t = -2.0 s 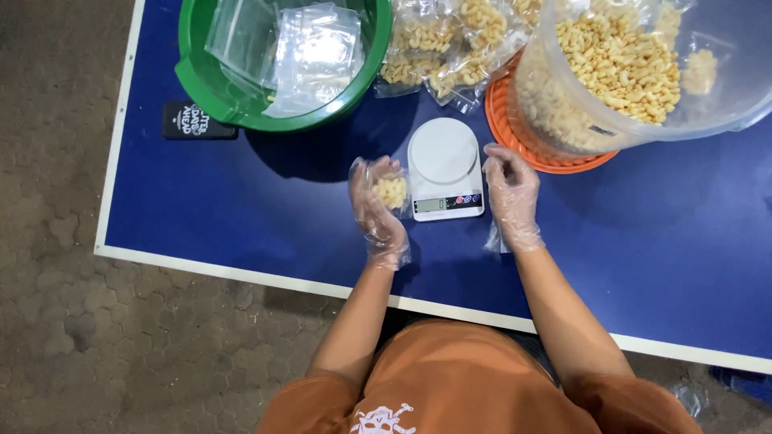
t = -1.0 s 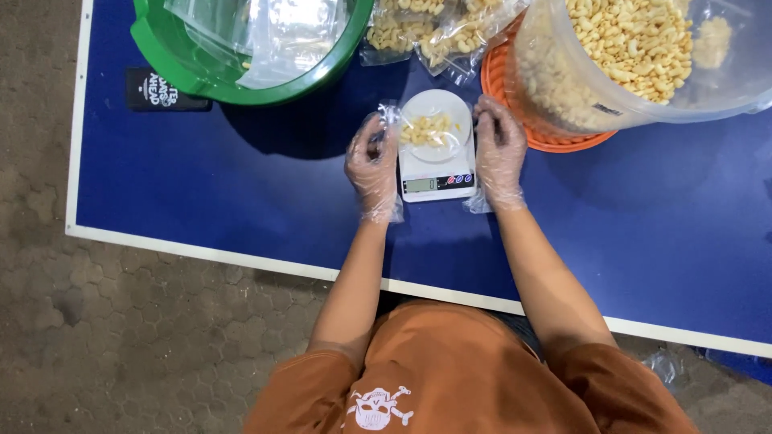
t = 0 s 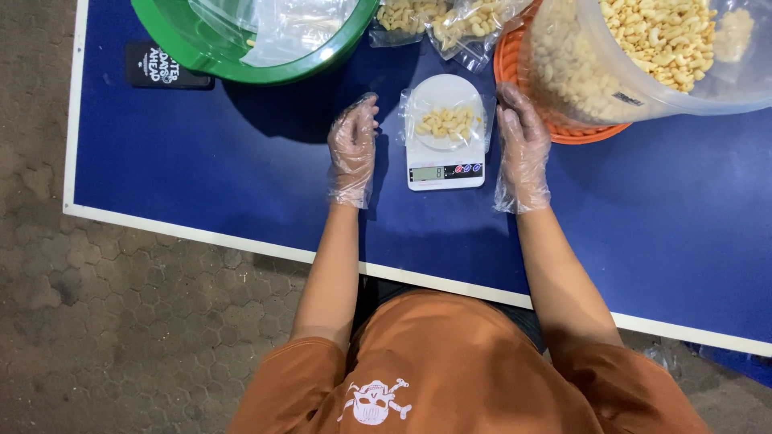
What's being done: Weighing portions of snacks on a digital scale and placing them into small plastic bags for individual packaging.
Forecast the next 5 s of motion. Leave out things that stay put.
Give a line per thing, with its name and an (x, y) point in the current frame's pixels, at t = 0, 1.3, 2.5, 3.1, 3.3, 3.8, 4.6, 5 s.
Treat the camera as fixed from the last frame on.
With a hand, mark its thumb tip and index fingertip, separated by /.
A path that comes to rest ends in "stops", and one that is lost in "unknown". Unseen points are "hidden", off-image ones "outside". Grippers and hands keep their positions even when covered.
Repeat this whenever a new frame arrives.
small clear bag filled with snacks: (445, 123) (427, 224) outside hidden hidden hidden hidden hidden
small clear zip bag: hidden hidden hidden hidden hidden outside (416, 110) (455, 182)
left hand: (367, 109)/(374, 98) (432, 206)/(424, 194) outside outside outside outside (382, 108)/(410, 48) (450, 154)/(444, 145)
right hand: (507, 109)/(510, 87) (424, 236)/(437, 206) (496, 171)/(486, 174) (496, 172)/(486, 176) (493, 171)/(484, 177) (492, 172)/(481, 175) (487, 181)/(492, 165) (486, 185)/(489, 176)

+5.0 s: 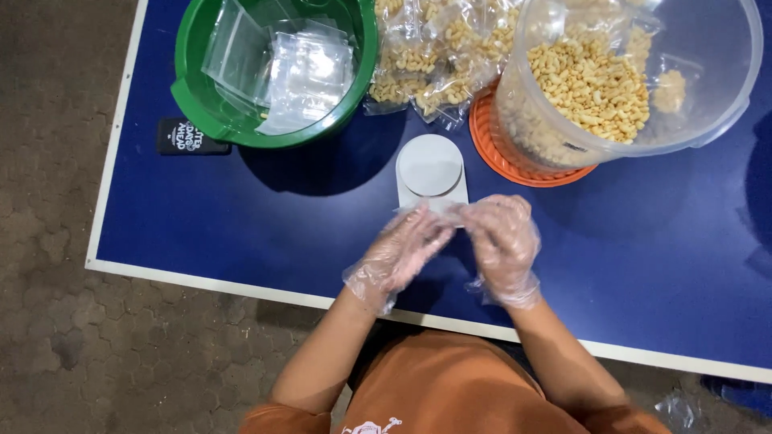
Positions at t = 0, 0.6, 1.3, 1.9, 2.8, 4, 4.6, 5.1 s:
small clear zip bag: (437, 223) (439, 258) (450, 269) (435, 246) (360, 215) (387, 174) stops
left hand: (431, 199)/(427, 193) (470, 239)/(476, 218) (490, 227)/(479, 204) (454, 266)/(445, 238) (371, 197)/(361, 199) (403, 158)/(394, 155) (405, 167)/(392, 154) (401, 157)/(389, 154)
right hand: (461, 223)/(464, 216) (441, 230)/(434, 198) (450, 246)/(446, 214) (438, 266)/(437, 261) (583, 88)/(581, 64) (606, 103)/(602, 97) (402, 171)/(395, 167) (549, 74)/(532, 71)

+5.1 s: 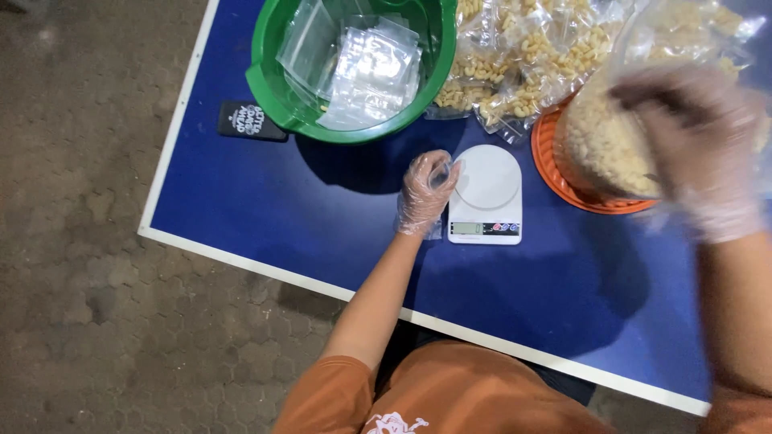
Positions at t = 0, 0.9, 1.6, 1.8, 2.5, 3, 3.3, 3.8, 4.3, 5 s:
left hand: (458, 165)/(447, 161) (456, 164)/(448, 160) (457, 164)/(449, 160) (460, 169)/(449, 154) (467, 171)/(454, 147) (462, 174)/(454, 152) (458, 181)/(429, 152) (478, 196)/(443, 158) (472, 184)/(446, 168) (468, 173)/(448, 170)
right hand: (639, 98)/(622, 93) (654, 146)/(639, 142) (551, 163)/(539, 142) (459, 173)/(456, 166) (442, 185)/(453, 178) (471, 171)/(465, 163) (640, 97)/(625, 90) (661, 164)/(645, 148) (622, 153)/(633, 142) (613, 94)/(622, 82)

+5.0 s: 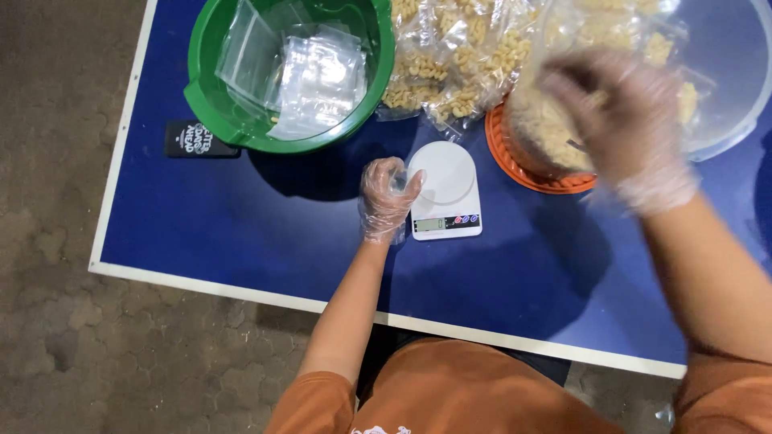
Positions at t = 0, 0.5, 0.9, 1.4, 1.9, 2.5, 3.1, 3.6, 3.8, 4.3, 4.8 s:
small clear zip bag: (397, 181) (397, 181) (395, 177) (394, 176) (395, 174) (399, 176) (398, 178) (395, 178) (387, 176) (381, 200) (387, 179)
left hand: (419, 170)/(400, 169) (418, 175)/(395, 161) (415, 169)/(396, 161) (412, 166)/(396, 162) (413, 166)/(397, 163) (417, 167)/(402, 163) (417, 167)/(402, 164) (415, 175)/(394, 159) (402, 168)/(392, 159) (318, 162)/(378, 152) (407, 167)/(388, 153)
right hand: (535, 82)/(541, 70) (403, 170)/(394, 161) (573, 17)/(585, 21) (582, 124)/(557, 128) (586, 131)/(573, 145) (586, 87)/(584, 80) unknown

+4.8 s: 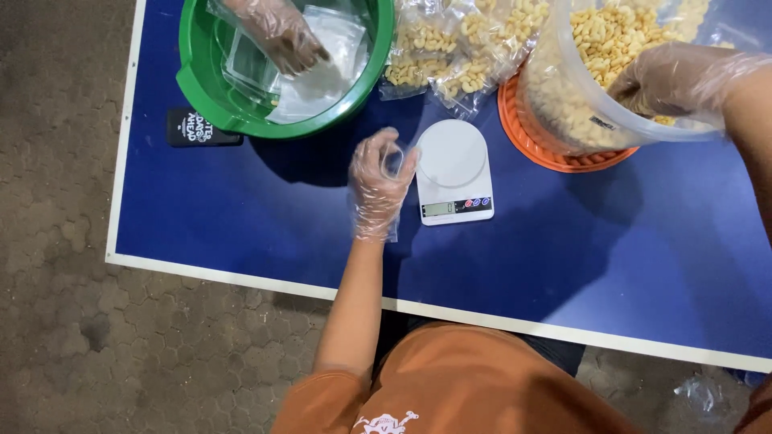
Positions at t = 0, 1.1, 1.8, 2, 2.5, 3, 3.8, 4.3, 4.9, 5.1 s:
small clear zip bag: (393, 163) (399, 162) (403, 161) (406, 156) (403, 155) (401, 153) (403, 151) (410, 155) stops
left hand: (414, 150)/(393, 134) (425, 153)/(409, 151) (427, 153)/(409, 141) (429, 151)/(411, 137) (426, 143)/(412, 140) (421, 138)/(408, 143) (421, 138)/(409, 140) stops
right hand: (661, 108)/(612, 118) outside/(670, 5) (405, 161)/(405, 152) (419, 152)/(414, 144) (470, 107)/(466, 87) (611, 118)/(608, 119) (608, 91)/(606, 90) (433, 138)/(427, 131) (463, 127)/(446, 113) (589, 31)/(585, 23)

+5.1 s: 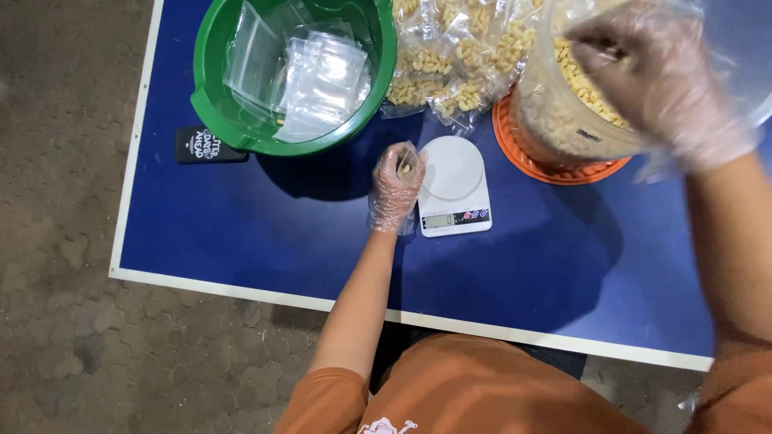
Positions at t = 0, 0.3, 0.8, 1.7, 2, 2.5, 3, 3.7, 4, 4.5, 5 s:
small clear zip bag: (407, 165) (406, 166) (405, 165) (406, 168) (407, 166) (404, 168) (403, 197) (392, 201) (397, 207) (400, 207) (386, 172)
left hand: (423, 155)/(412, 154) (421, 154)/(411, 155) (421, 155)/(412, 154) (430, 165)/(410, 148) (426, 156)/(412, 148) (423, 156)/(411, 152) (427, 183)/(408, 191) (419, 204)/(390, 173) (421, 198)/(400, 194) (426, 198)/(402, 189) (401, 156)/(391, 156)
right hand: (567, 56)/(563, 48) (594, 146)/(615, 148) (594, 97)/(608, 107) (421, 175)/(421, 167) (436, 156)/(434, 149) (481, 306)/(447, 281) (464, 236)/(452, 239) (463, 295)/(449, 272) (459, 270)/(454, 267) (438, 203)/(432, 191) (608, 78)/(612, 59)

